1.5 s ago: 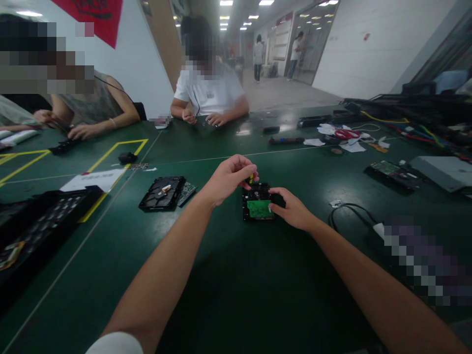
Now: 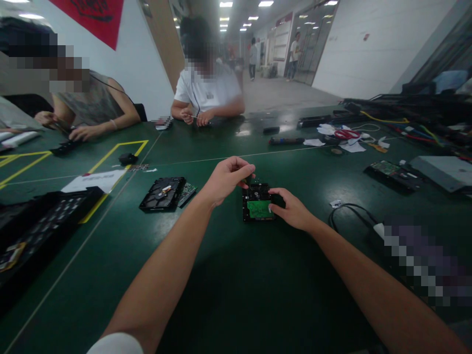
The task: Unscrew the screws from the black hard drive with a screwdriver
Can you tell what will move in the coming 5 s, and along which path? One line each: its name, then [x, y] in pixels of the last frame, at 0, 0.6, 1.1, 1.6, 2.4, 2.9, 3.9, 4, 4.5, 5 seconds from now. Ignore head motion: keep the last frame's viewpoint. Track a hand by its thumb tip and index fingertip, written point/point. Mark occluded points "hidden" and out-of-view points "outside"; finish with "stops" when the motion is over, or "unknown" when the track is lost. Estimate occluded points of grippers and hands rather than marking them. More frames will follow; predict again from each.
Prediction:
yellow and black screwdriver: [248, 180] [249, 180] [248, 181] [246, 179] [247, 180] [245, 180] [249, 183] [250, 182] [249, 181] [225, 190]
left hand: [256, 166]/[251, 168] [255, 165]/[256, 171] [257, 167]/[252, 169] [250, 161]/[256, 167] [259, 170]/[251, 172] [260, 172]/[257, 173] [263, 176]/[254, 172] [263, 177]/[254, 173] [262, 174]/[253, 171] [248, 162]/[244, 170]

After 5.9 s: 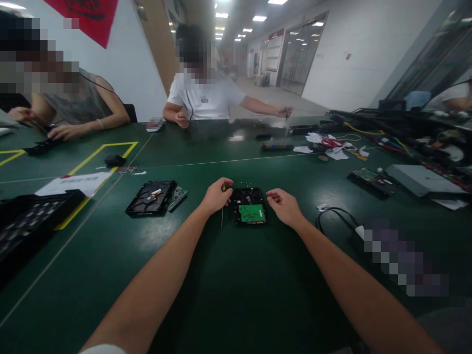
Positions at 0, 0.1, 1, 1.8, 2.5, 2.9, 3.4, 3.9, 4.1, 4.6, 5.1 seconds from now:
yellow and black screwdriver: [223, 200] [224, 199] [215, 211] stops
left hand: [233, 189]/[234, 182] [235, 188]/[235, 181] [227, 195]/[228, 192] stops
right hand: [270, 197]/[266, 194] [269, 197]/[265, 194] [268, 197]/[264, 196] [265, 187]/[264, 186] [246, 184]/[252, 182] [251, 179]/[251, 179] [249, 182]/[250, 181] [250, 178]/[250, 179] [254, 177]/[254, 180] [252, 179]/[254, 179] [243, 180]/[243, 180]

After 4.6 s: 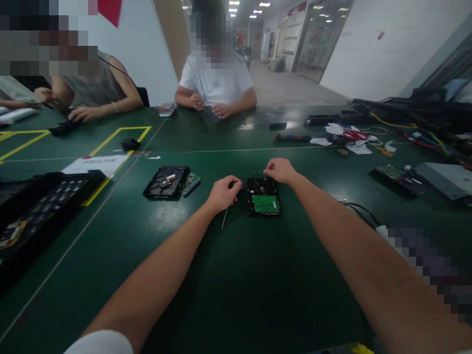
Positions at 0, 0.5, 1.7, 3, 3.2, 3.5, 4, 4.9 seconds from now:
left hand: [243, 183]/[243, 185] [243, 183]/[243, 185] [242, 182]/[242, 185] [244, 185]/[244, 184] [242, 191]/[246, 173] [245, 197]/[251, 172] [245, 202]/[251, 174] [259, 205]/[251, 184]
right hand: [266, 171]/[268, 171] [257, 171]/[256, 171] [280, 182]/[278, 182] [281, 188]/[280, 188] [283, 188]/[280, 187] [283, 190]/[275, 189] [283, 190]/[275, 186] [288, 186]/[289, 184]

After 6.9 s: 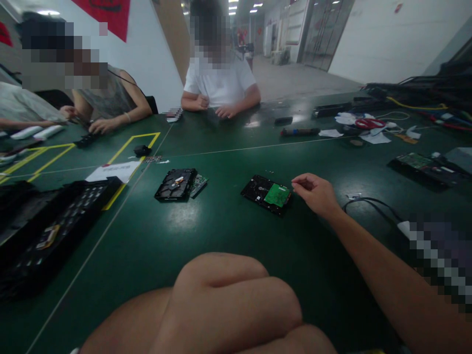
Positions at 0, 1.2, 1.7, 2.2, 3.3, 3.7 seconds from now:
right hand: [293, 184]/[293, 182] [278, 198]/[277, 198] [280, 195]/[279, 196] stops

